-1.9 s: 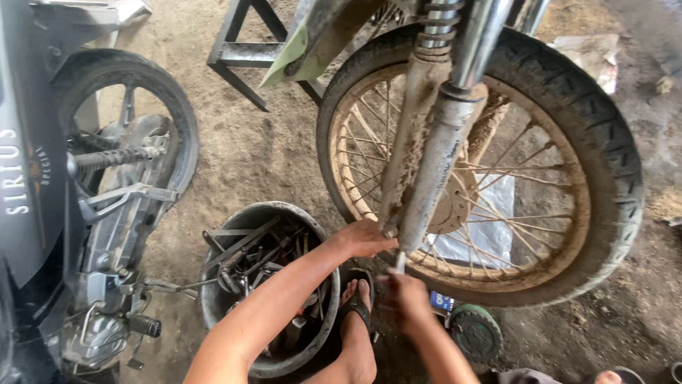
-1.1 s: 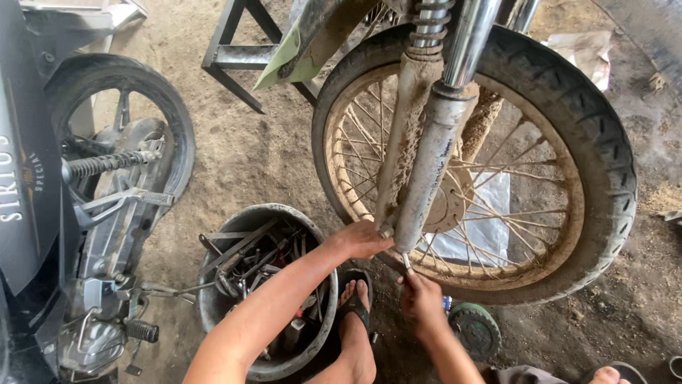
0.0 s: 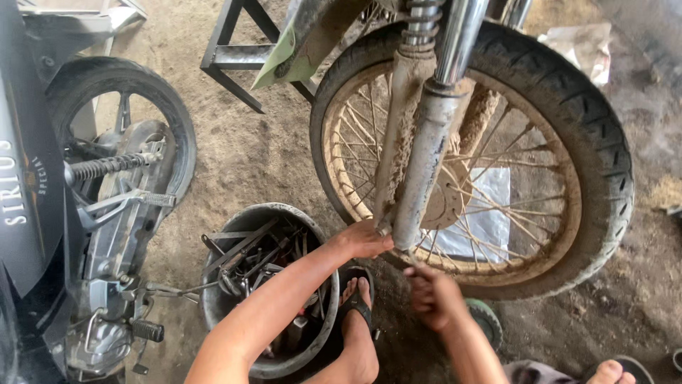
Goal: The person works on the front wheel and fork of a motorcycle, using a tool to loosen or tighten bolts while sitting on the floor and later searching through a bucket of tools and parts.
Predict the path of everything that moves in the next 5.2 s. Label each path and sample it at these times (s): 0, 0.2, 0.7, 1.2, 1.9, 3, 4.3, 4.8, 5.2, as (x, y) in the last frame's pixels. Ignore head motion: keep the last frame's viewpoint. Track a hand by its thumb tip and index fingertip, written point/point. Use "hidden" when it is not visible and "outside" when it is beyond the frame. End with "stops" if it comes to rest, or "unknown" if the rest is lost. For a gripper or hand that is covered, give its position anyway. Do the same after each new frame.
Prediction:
silver combination wrench: (418, 268) (401, 269) (405, 267) (370, 266) (418, 271) (417, 274) (382, 266) (411, 269) (393, 271)
left hand: (406, 235)/(385, 250) (404, 236)/(382, 249) (381, 241)/(385, 226) (381, 244)/(407, 249) (380, 248)/(422, 244) (382, 249)/(393, 243) (382, 254)/(399, 244) (386, 242)/(378, 244) (373, 246)/(387, 246)
right hand: (409, 270)/(398, 276) (402, 272)/(388, 277) (408, 267)/(400, 277) (353, 270)/(357, 270) (415, 274)/(406, 284) (421, 279)/(411, 289) (376, 271)/(366, 275) (418, 278)/(407, 287) (388, 282)/(377, 291)

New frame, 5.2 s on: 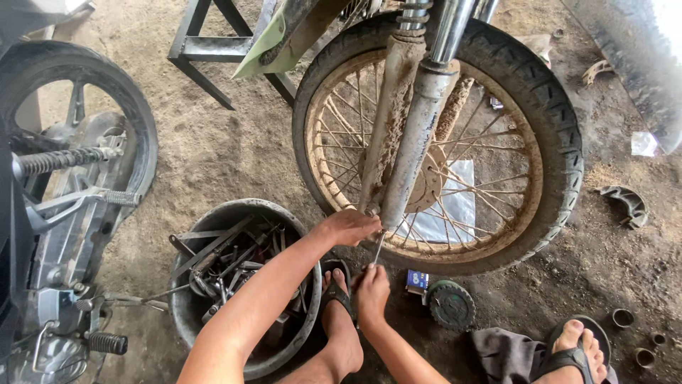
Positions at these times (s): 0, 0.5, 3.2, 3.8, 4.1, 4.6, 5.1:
silver combination wrench: (376, 256) (402, 257) (385, 301) stops
left hand: (356, 234)/(369, 233) (353, 238)/(373, 232) (378, 236)/(377, 234) (377, 233)/(373, 237) (372, 231)/(372, 237) (379, 235)/(371, 237) (381, 235)/(368, 238)
right hand: (372, 266)/(362, 276) (413, 261)/(401, 268) unknown

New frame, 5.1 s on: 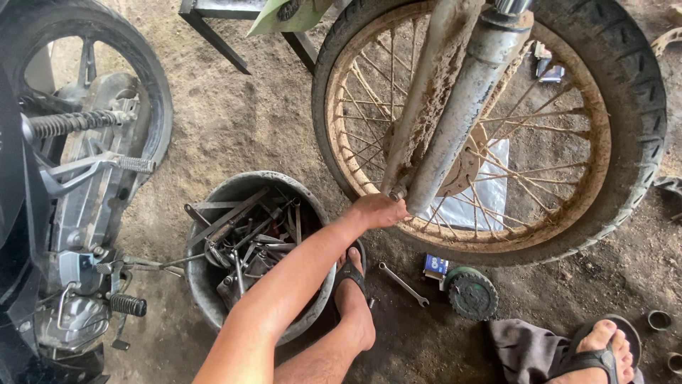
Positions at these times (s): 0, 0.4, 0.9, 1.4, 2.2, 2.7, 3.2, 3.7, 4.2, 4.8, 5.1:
silver combination wrench: (404, 285) (404, 285) (404, 285) (404, 285) (400, 284) (403, 287) (398, 274) (406, 233) (376, 233) (382, 232) (415, 239)
left hand: (404, 218)/(389, 220) (407, 218)/(391, 218) (397, 212)/(400, 219) (397, 217)/(404, 217) (405, 216)/(392, 217) (392, 214)/(406, 216) (378, 196)/(395, 208) (388, 216)/(383, 219) (386, 229)/(387, 209) (391, 222)/(390, 218) (392, 221)/(398, 214)
right hand: (607, 328)/(601, 325) (611, 322)/(610, 331) (601, 320)/(598, 322) (398, 321)/(406, 290) (407, 292)/(407, 285) (401, 298)/(409, 292) (391, 274)/(395, 272) (398, 234)/(389, 241) (384, 224)/(374, 228) (383, 226)/(377, 231) (414, 233)/(404, 244)

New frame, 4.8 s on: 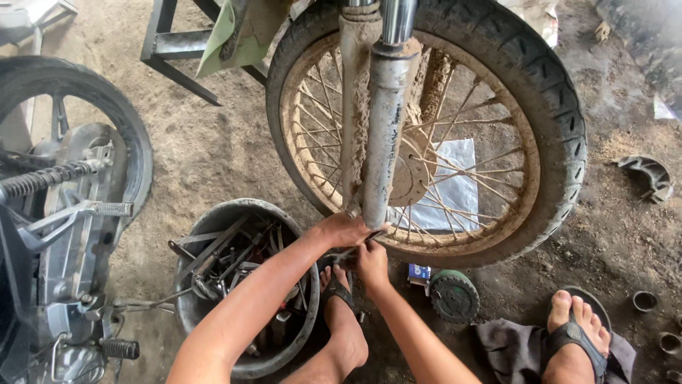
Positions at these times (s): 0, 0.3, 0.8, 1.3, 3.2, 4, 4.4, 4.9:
silver combination wrench: (359, 246) (388, 251) (386, 240) (373, 265) (396, 254) (412, 247) stops
left hand: (365, 236)/(364, 232) (366, 234)/(371, 228) (366, 236)/(383, 226) (354, 208)/(379, 210) (348, 211)/(371, 217) (346, 226)/(352, 226) (362, 228)/(364, 230) (361, 227)/(361, 232)
right hand: (359, 241)/(355, 246) (385, 245)/(377, 258) (385, 243)/(377, 252) (368, 274)/(374, 289) (391, 257)/(391, 262) (416, 246)/(399, 237) stops

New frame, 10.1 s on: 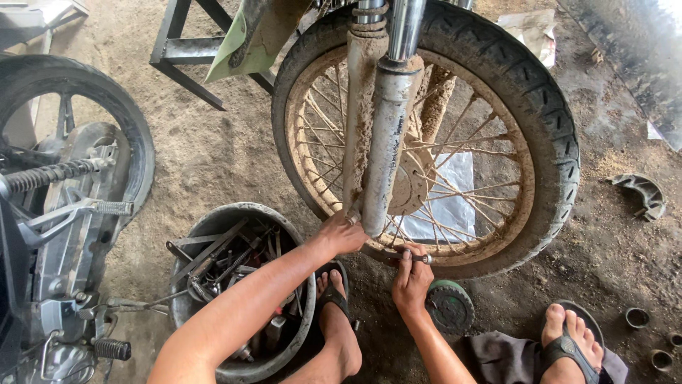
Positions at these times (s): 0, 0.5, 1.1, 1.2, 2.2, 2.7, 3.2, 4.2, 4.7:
silver combination wrench: (407, 254) (406, 254) (407, 255) (406, 253) (341, 234) (338, 237) (329, 213) (337, 213) (341, 214)
left hand: (359, 239)/(355, 238) (361, 237)/(358, 240) (356, 234)/(349, 238) (352, 234)/(356, 233) (352, 238)/(355, 230) (360, 249)/(356, 242) (344, 218)/(340, 230) (346, 220)/(340, 227) (352, 225)/(347, 233)
right hand: (410, 252)/(398, 250) (407, 251)/(396, 250) (409, 250)/(397, 249) (408, 251)/(398, 247) (348, 252)/(350, 247) (365, 249)/(361, 246) (375, 247)/(358, 253) (379, 249)/(361, 254) (384, 250)/(365, 255)

